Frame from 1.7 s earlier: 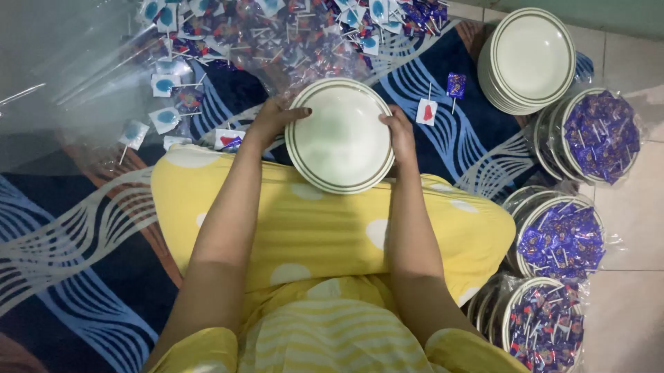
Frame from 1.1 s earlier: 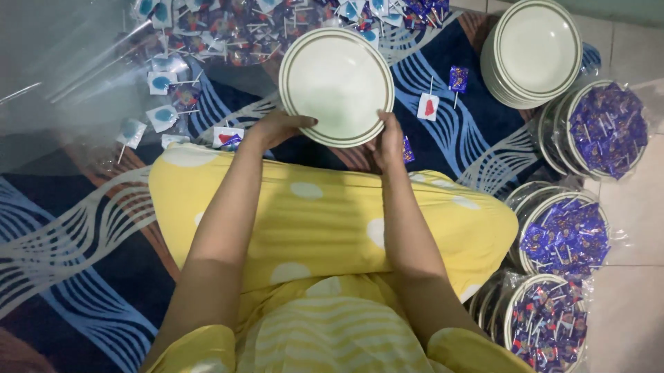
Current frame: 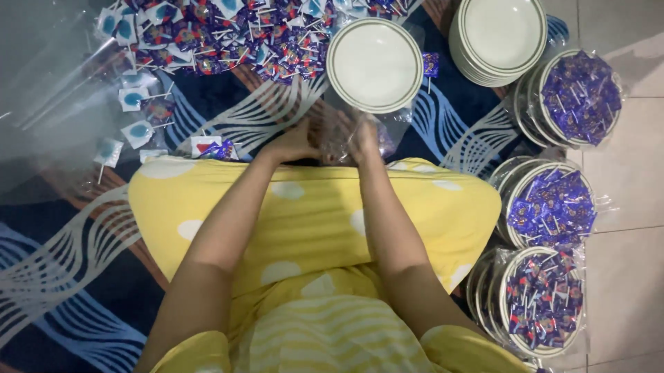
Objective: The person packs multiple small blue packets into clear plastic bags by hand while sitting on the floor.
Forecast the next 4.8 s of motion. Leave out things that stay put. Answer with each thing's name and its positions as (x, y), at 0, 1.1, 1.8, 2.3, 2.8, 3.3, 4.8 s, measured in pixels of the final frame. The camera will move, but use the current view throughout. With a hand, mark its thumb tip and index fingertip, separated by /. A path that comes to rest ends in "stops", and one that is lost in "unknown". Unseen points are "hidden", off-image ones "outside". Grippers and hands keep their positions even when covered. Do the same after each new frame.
white plate with green rim: (375, 65) (374, 73) (374, 80) (371, 82) (369, 80) (371, 74) (363, 76)
clear plastic bag: (368, 98) (367, 99) (372, 102) (368, 99) (368, 88) (368, 87) (361, 87)
left hand: (346, 159)/(328, 114) (328, 140)/(329, 142) (330, 104)/(337, 106) (328, 109)/(341, 109) (306, 66)/(320, 64) (307, 117)/(313, 99) (313, 111)/(313, 96)
right hand: (352, 110)/(356, 109) (375, 144)/(376, 136) (412, 114)/(411, 124) (411, 107)/(407, 106) (383, 118)/(396, 108) (415, 106)/(417, 98) (403, 112)/(410, 101)

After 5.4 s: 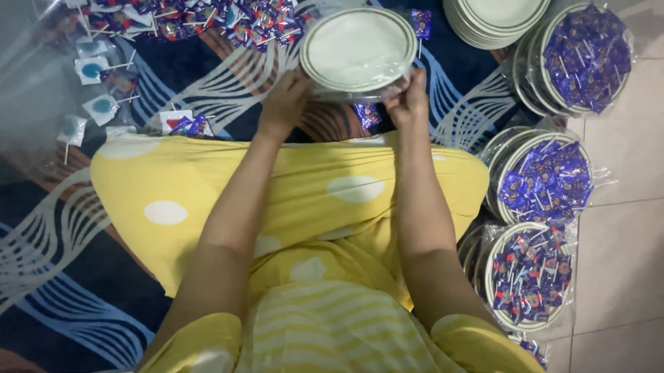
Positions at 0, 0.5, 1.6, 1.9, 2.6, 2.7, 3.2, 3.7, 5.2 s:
white plate with green rim: (358, 51) (345, 50) (305, 88) (277, 86) (264, 62) (265, 62) (265, 64) (258, 62) (258, 62)
clear plastic bag: (356, 62) (345, 61) (304, 86) (275, 83) (261, 58) (261, 52) (260, 54) stops
blue lollipop packet: hidden hidden hidden hidden hidden hidden hidden (353, 50) (276, 55)
left hand: (309, 92)/(311, 85) (297, 53)/(304, 46) (272, 118)/(260, 112) (249, 110)/(240, 111) (224, 81)/(220, 79) (225, 78)/(221, 77) (244, 89)/(227, 73) (234, 76)/(229, 70) (190, 82)/(188, 75)
right hand: (407, 65)/(410, 82) (398, 65)/(400, 73) (349, 116)/(352, 113) (325, 117)/(324, 104) (310, 81)/(309, 73) (311, 80)/(311, 71) (325, 39)/(319, 8) (347, 48)/(346, 43) (285, 101)/(289, 86)

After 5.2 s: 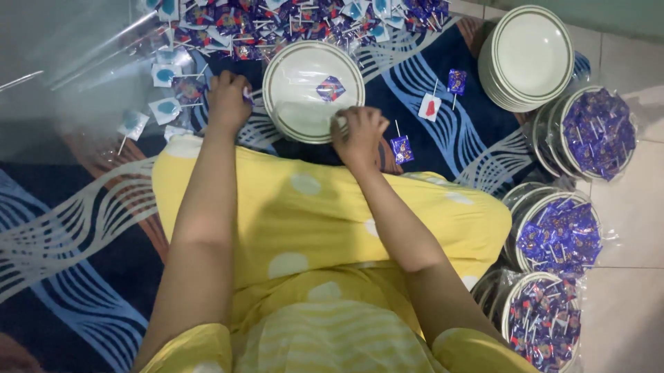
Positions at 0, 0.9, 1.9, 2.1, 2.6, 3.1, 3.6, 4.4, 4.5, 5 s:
blue lollipop packet: hidden (383, 84) (319, 159) (319, 159) (320, 147) (311, 121) (300, 85) (303, 71) stops
blue lollipop packet: hidden hidden hidden hidden hidden hidden hidden hidden (380, 15) (374, 80)
left hand: (245, 99)/(245, 92) (283, 107)/(278, 99) (284, 105)/(277, 103) (282, 104)/(276, 103) (282, 104)/(275, 104) (281, 103)/(274, 104) (285, 116)/(281, 114) (289, 116)/(273, 97) (287, 113)/(272, 92) (290, 112)/(273, 87)
right hand: (333, 128)/(339, 116) (388, 90)/(390, 75) (324, 141)/(312, 132) (326, 137)/(327, 136) (331, 144)/(325, 140) (327, 135)/(315, 119) (300, 110)/(297, 91) (373, 47)/(378, 17) (372, 35)/(391, 4) (381, 91)/(383, 84)

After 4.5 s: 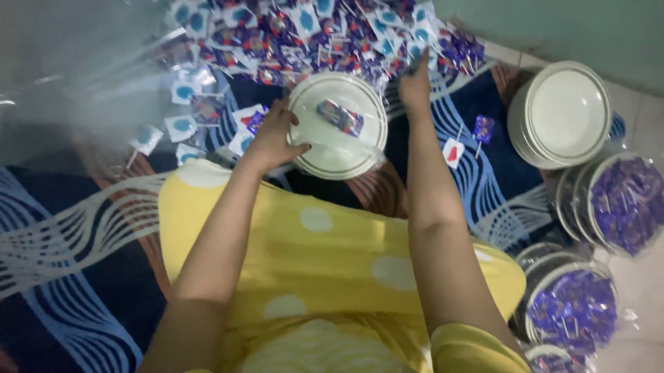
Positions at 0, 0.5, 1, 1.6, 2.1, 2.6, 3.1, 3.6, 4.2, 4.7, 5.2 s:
blue lollipop packet: (415, 52) (400, 119) (328, 174) (318, 123) stops
blue lollipop packet: hidden hidden hidden hidden hidden (392, 64) (403, 64) (407, 134) (326, 151) (328, 133) (322, 141)
left hand: (308, 148)/(295, 125) (311, 148)/(297, 121) (308, 141)/(309, 124) (311, 150)/(307, 124) (309, 141)/(301, 120) (309, 138)/(300, 119) (307, 137)/(299, 120) (308, 137)/(300, 122) (301, 123)/(300, 119) (308, 148)/(298, 110) (307, 145)/(296, 106)
right hand: (405, 74)/(428, 45) (406, 132)/(410, 126) (344, 174)/(341, 171) (303, 157)/(311, 141) (373, 121)/(374, 111) (385, 75)/(391, 61) (398, 94)/(402, 58) (411, 143)/(416, 135) (321, 176)/(322, 159) (315, 164)/(326, 162) (407, 99)/(406, 68)

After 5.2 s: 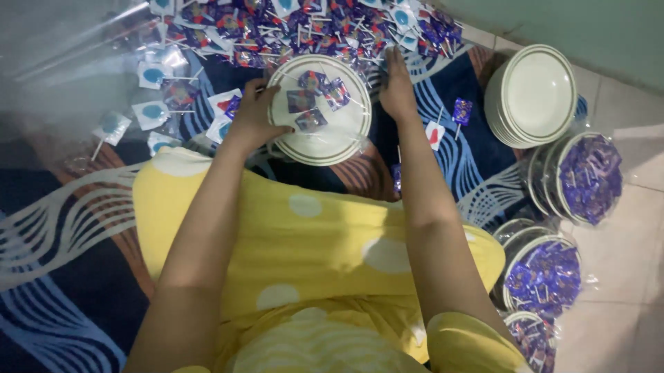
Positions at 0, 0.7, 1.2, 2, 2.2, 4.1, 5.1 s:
blue lollipop packet: (386, 62) (377, 128) (380, 149) (324, 147) (324, 114) stops
heap of blue lollipop packets: (306, 27) (306, 27) (306, 27) (306, 27) (306, 27) (338, 27) (313, 27)
left hand: (292, 129)/(277, 88) (287, 114)/(284, 103) (290, 149)/(284, 125) (291, 143)/(284, 140) (299, 133)/(285, 140) (339, 49)/(348, 9) (280, 36)/outside
right hand: (389, 81)/(388, 48) (394, 128)/(384, 125) (382, 148)/(387, 134) (319, 159)/(324, 148) (313, 151)/(320, 145) (369, 56)/(368, 7) (342, 59)/outside

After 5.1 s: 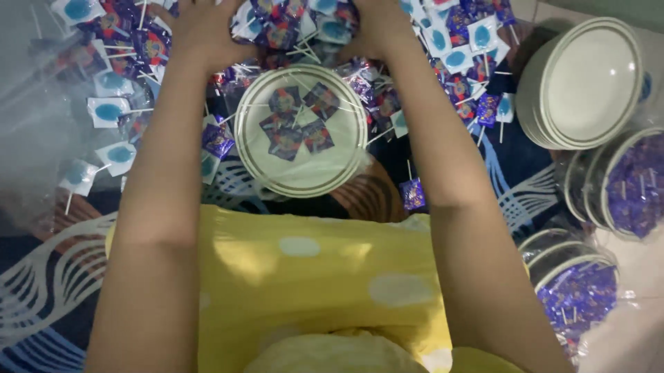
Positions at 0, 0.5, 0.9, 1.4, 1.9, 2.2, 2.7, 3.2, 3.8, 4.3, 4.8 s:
clear plastic bag: (304, 124) (304, 124) (304, 124) (304, 124) (307, 130) (312, 129) (308, 126) (310, 148) (308, 147) (308, 145) (307, 164)
blue lollipop packet: hidden hidden hidden hidden hidden hidden hidden hidden (357, 206) (331, 154) (313, 160)
heap of blue lollipop packets: (296, 29) (318, 55) (318, 89) (303, 98) stops
left hand: (254, 51)/outside (218, 113)/(220, 69) (209, 147)/(209, 120) (206, 173)/(200, 136) (300, 170)/(314, 152) (266, 129)/(269, 97) (235, 193)/(215, 164) (239, 167)/(235, 160) (213, 156)/(209, 140) (195, 146)/(169, 119) (174, 129)/(175, 131)
right hand: (337, 63)/outside (401, 143)/(398, 105) (429, 170)/(429, 147) (464, 148)/(475, 141) (338, 213)/(322, 199) (318, 200)/(322, 190) (318, 194)/(319, 174) (334, 213)/(321, 200) (371, 197)/(367, 203) (331, 164)/(330, 157) (345, 184)/(339, 173)

